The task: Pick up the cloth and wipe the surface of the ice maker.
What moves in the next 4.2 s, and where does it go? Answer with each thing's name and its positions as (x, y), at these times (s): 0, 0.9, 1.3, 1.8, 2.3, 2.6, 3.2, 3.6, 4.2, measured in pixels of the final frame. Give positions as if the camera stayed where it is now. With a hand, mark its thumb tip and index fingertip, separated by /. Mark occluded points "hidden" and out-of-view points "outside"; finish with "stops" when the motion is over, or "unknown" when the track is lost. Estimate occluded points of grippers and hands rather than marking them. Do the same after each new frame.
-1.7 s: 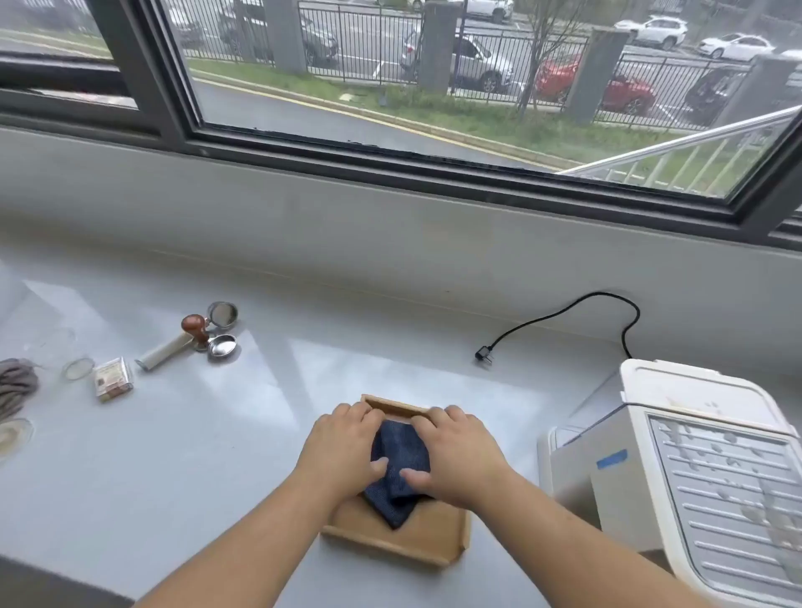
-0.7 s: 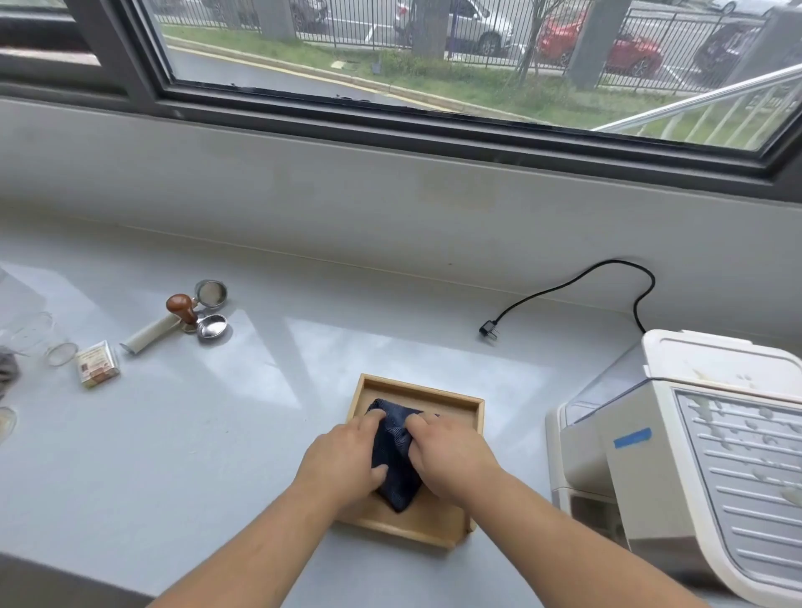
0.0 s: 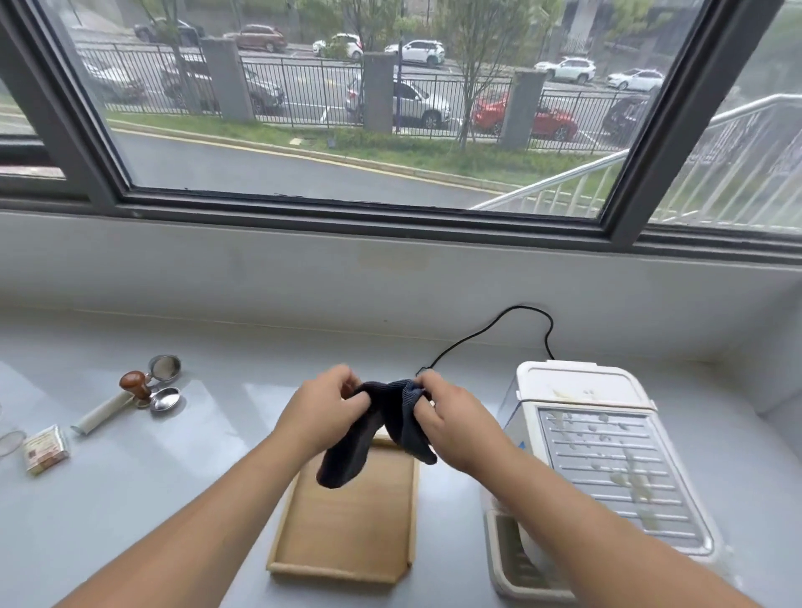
dark blue cloth: (378, 414) (595, 309) (677, 338) (631, 420) (618, 379) (610, 380) (602, 388) (604, 405) (644, 464)
left hand: (364, 397)/(362, 392) (618, 284)/(585, 269) (603, 292)/(591, 292) (598, 482)/(537, 373) (594, 480)/(535, 369) (583, 464)/(536, 372) (585, 491)/(558, 440) (586, 488)/(551, 446) (605, 509)/(556, 421)
right hand: (422, 398)/(414, 400) (599, 231)/(603, 242) (704, 264)/(713, 268) (605, 386)/(616, 373) (580, 386)/(566, 358) (568, 384)/(566, 353) (571, 400)/(560, 365) (583, 453)/(560, 411) (644, 538)/(603, 480)

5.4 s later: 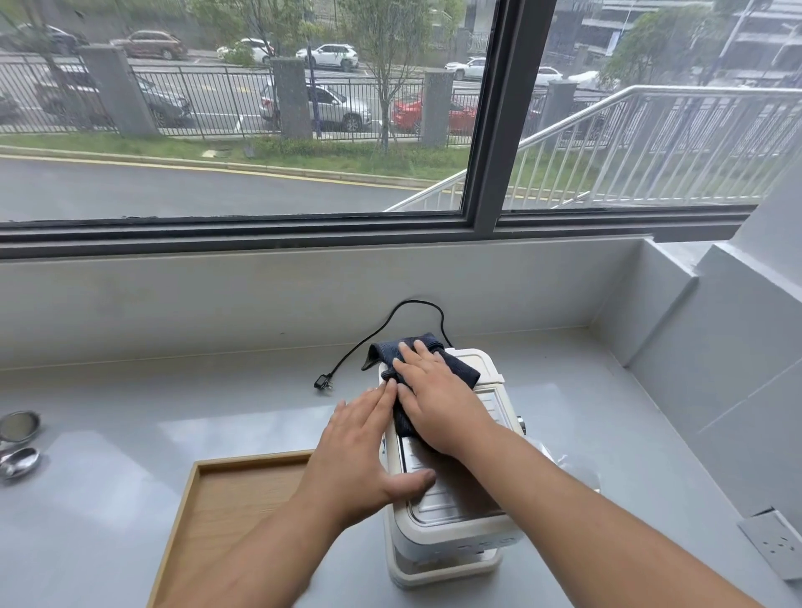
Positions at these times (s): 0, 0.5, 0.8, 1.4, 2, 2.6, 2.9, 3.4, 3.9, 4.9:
dark blue cloth: (417, 366) (420, 375) (421, 392) (447, 453) (471, 451) (453, 394) (423, 373) (460, 360) (508, 387) (557, 496)
left hand: (431, 471)/(394, 377) (437, 470)/(387, 369) (437, 477)/(400, 379) (443, 449)/(432, 400) (439, 453)/(419, 391) (435, 455)/(419, 406) (434, 457)/(417, 410) (440, 457)/(412, 429) (465, 438)/(439, 383) (462, 440)/(437, 384)
right hand: (400, 379)/(396, 353) (404, 398)/(400, 365) (416, 437)/(399, 402) (441, 507)/(416, 472) (473, 494)/(457, 438) (455, 410)/(449, 369) (417, 390)/(407, 355) (474, 371)/(461, 351) (518, 389)/(498, 385) (543, 504)/(546, 495)

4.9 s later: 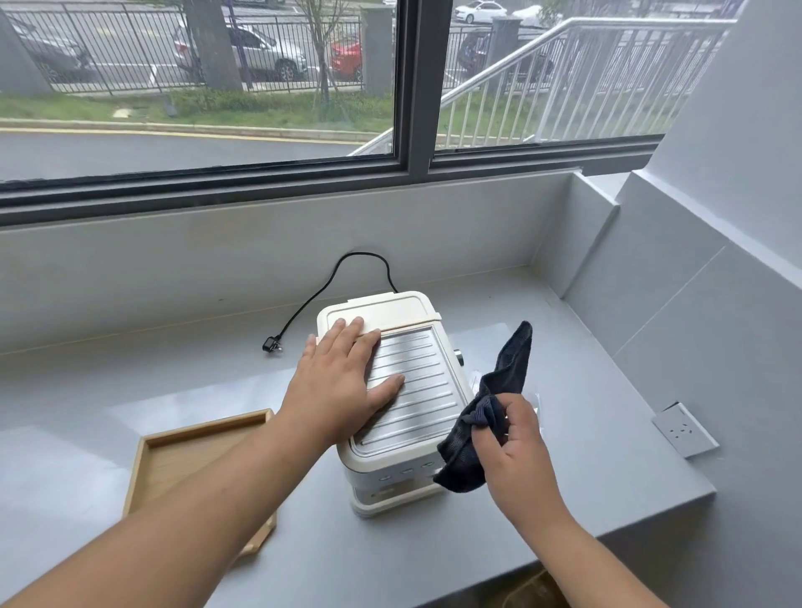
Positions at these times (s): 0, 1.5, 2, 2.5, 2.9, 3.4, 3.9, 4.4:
dark blue cloth: (486, 411) (382, 447) (339, 374) (309, 361) (312, 350) (321, 387) (331, 442) (368, 501)
left hand: (399, 374)/(375, 327) (344, 374)/(350, 368) (323, 403)/(294, 340) (299, 365)/(294, 346) (312, 338)/(297, 325) (319, 386)/(323, 367) (335, 448)/(331, 437) (356, 506)/(333, 506)
right hand: (474, 420)/(477, 412) (335, 490)/(315, 477) (305, 347)/(303, 346) (345, 367)/(343, 358) (328, 385)/(342, 361) (330, 398)/(339, 372) (329, 398)/(341, 376) (347, 391)/(353, 382)

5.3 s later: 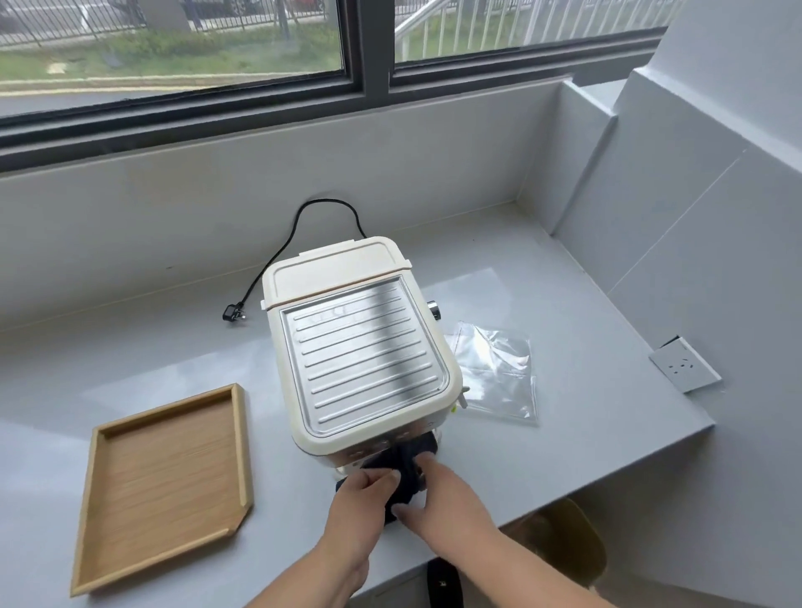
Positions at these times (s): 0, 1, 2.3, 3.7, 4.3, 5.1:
dark blue cloth: (403, 464) (452, 383) (419, 353) (437, 311) (427, 319) (345, 301)
left hand: (394, 477)/(396, 485) (519, 420)/(520, 389) (430, 346)/(414, 305) (430, 343)/(410, 303) (429, 341)/(404, 292) (325, 323)/(307, 322)
right hand: (394, 511)/(407, 476) (455, 417)/(446, 404) (416, 332)/(401, 330) (442, 289)/(424, 286) (452, 308)/(430, 307) (347, 299)/(333, 287)

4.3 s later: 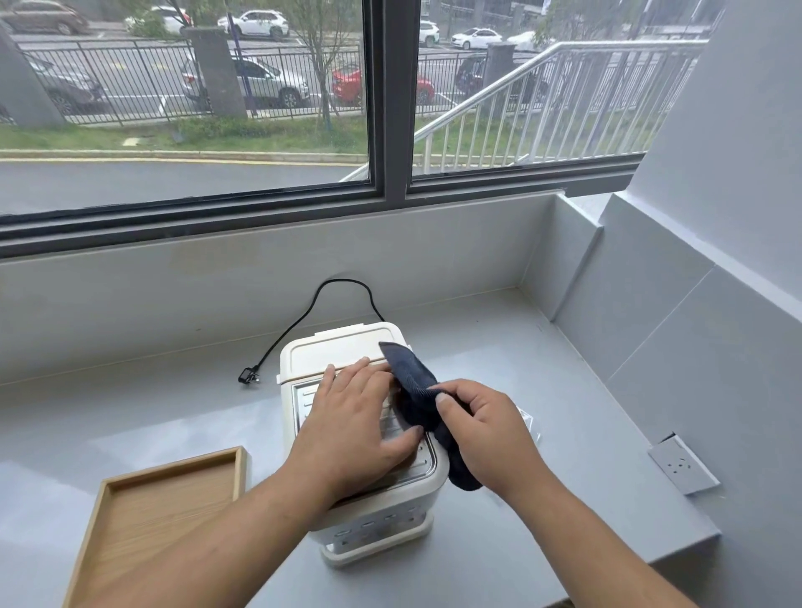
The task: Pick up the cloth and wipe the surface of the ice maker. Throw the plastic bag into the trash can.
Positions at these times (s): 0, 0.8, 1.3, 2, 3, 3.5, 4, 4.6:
dark blue cloth: (424, 401) (347, 379) (351, 373) (355, 387) stops
clear plastic bag: (529, 429) (529, 429) (529, 429) (529, 429) (529, 429) (529, 429) (507, 418) (597, 426)
left hand: (420, 426)/(402, 377) (331, 401)/(314, 401) (331, 396)/(320, 355) (466, 386)/(461, 347) (525, 417)/(511, 389) (521, 458)/(506, 430) (522, 477)/(500, 444) (523, 429)/(545, 417)
right hand: (442, 397)/(423, 394) (351, 383)/(340, 371) (356, 402)/(359, 383) (480, 382)/(481, 363) (528, 427)/(534, 404) (518, 440)/(531, 416) (535, 433)/(528, 428) (595, 415)/(592, 408)

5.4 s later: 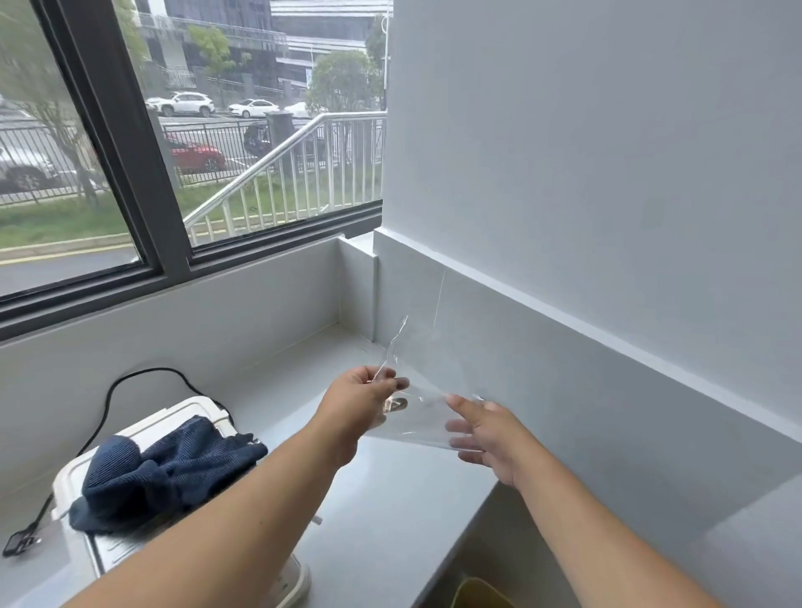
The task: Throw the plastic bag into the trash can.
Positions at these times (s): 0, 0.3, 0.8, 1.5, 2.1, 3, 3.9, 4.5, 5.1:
clear plastic bag: (424, 395) (443, 397) (519, 452) (562, 500) (552, 521) (513, 562) outside outside outside
left hand: (397, 383)/(393, 376) (392, 395)/(396, 392) (453, 433)/(473, 427) (544, 445)/(558, 442) (520, 502)/(513, 452) (484, 536)/(479, 499) (478, 530)/(476, 498) (477, 530)/(475, 498) (484, 532)/(477, 498)
right hand: (445, 394)/(457, 405) (472, 425)/(474, 418) (578, 462)/(583, 462) (593, 493)/(592, 464) (562, 504)/(567, 514) (529, 558)/(531, 554) outside/(511, 606) outside/(510, 601) (496, 579)/(519, 562)

